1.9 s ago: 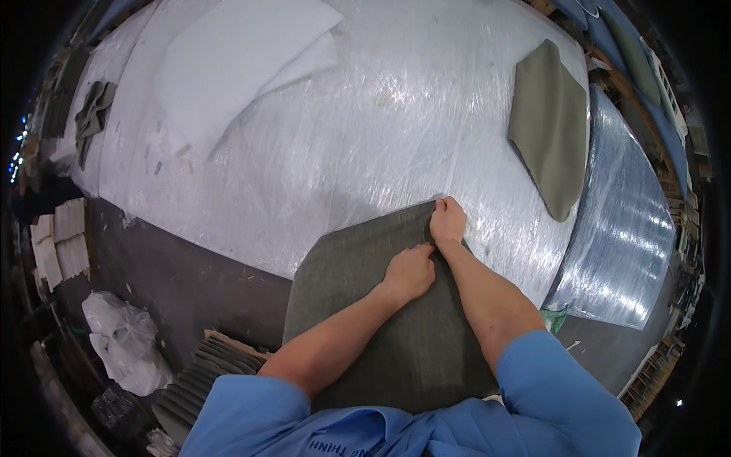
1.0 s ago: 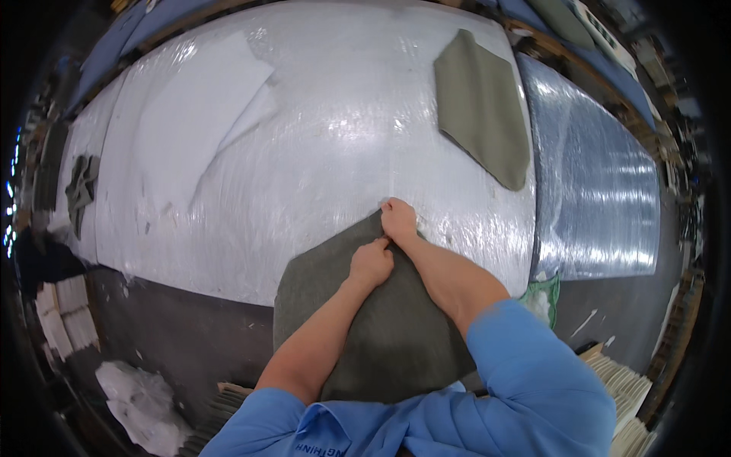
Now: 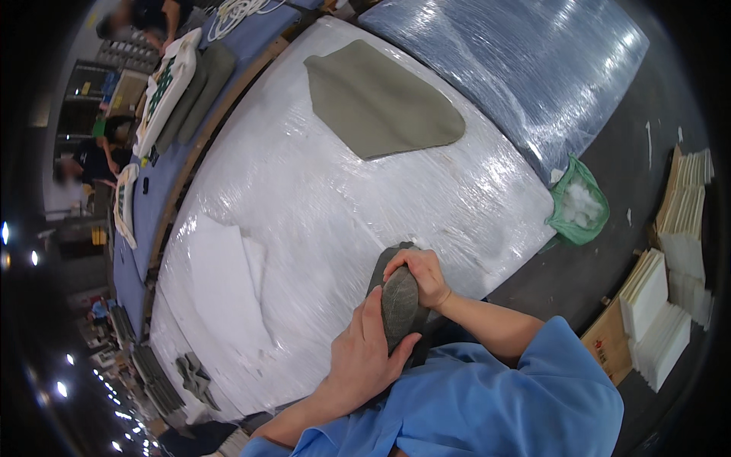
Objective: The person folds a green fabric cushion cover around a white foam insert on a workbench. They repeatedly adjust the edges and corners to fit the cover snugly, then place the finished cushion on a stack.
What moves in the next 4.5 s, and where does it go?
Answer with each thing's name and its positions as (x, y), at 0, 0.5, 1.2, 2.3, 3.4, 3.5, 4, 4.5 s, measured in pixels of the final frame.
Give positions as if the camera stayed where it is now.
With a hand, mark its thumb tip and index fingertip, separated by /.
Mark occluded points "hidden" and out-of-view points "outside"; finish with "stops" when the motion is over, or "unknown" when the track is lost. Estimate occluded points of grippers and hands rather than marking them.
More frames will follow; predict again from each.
dark green covered cushion: (400, 306) (394, 309) (395, 325) (392, 310) (430, 335) (438, 332) (449, 338) (449, 317)
left hand: (417, 341)/(376, 289) (401, 325)/(389, 276) (382, 298)/(390, 291) (418, 337)/(392, 297) (415, 287)/(413, 275) (417, 284)/(414, 272) (423, 279)/(419, 266) (367, 400)/(364, 386)
right hand: (408, 257)/(390, 275) (408, 235)/(399, 254) (419, 259)/(402, 275) (419, 278)/(404, 284) (399, 258)/(403, 251) (399, 254)/(404, 249) (401, 233)/(411, 234) (390, 231)/(398, 227)

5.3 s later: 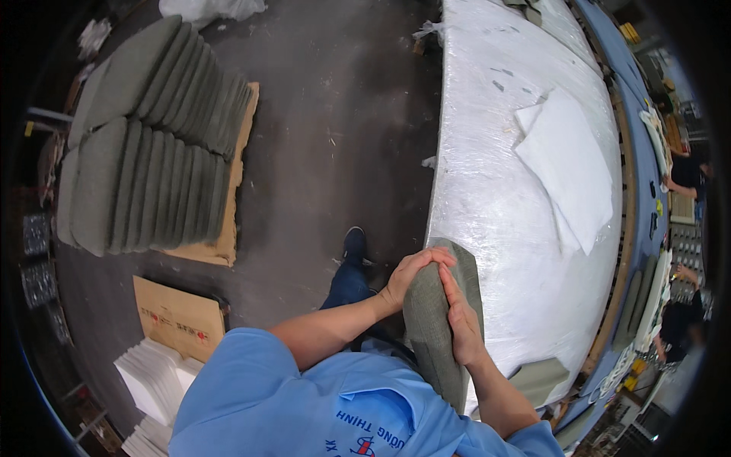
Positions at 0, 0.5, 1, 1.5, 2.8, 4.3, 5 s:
dark green covered cushion: (436, 320) (441, 308) (455, 318) (450, 328) (402, 334) (445, 355) (477, 337)
left hand: (429, 254)/(451, 265) (447, 239)/(462, 251) (448, 229)/(457, 238) (458, 293)/(457, 299) (466, 286)/(458, 279) (461, 281)/(444, 287) (473, 214)/(476, 247)
right hand: (454, 304)/(444, 271) (461, 270)/(450, 253) (466, 261)/(455, 256) (460, 336)/(463, 315) (469, 308)/(468, 308) (504, 415)/(492, 400) (499, 397)/(493, 373)

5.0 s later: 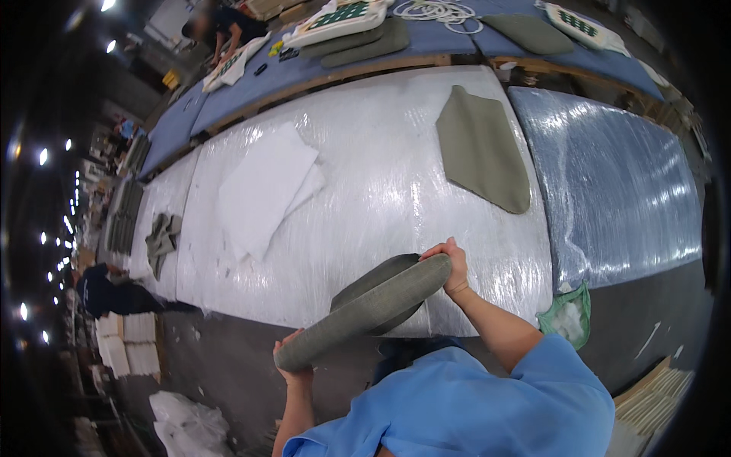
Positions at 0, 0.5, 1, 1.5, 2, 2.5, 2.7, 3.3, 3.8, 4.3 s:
dark green covered cushion: (365, 308) (389, 313) (342, 282) (341, 286) (347, 267) (389, 266) (392, 258) (395, 258) stops
left hand: (270, 338)/(293, 328) (398, 342)/(386, 300) (333, 344)/(289, 325) (353, 358)/(327, 324) (362, 362)/(369, 341) (394, 252)/(402, 231) (388, 190)/(388, 166) (372, 180)/(383, 141) (378, 171)/(383, 168) (380, 157)/(392, 169)
right hand: (455, 234)/(426, 254) (453, 241)/(431, 257) (334, 219)/(336, 223) (318, 291)/(313, 285) (338, 182)/(338, 182) (382, 147)/(375, 147) (403, 173)/(414, 140) (399, 172)/(407, 172) (404, 170)/(406, 169) (394, 136)/(406, 155)

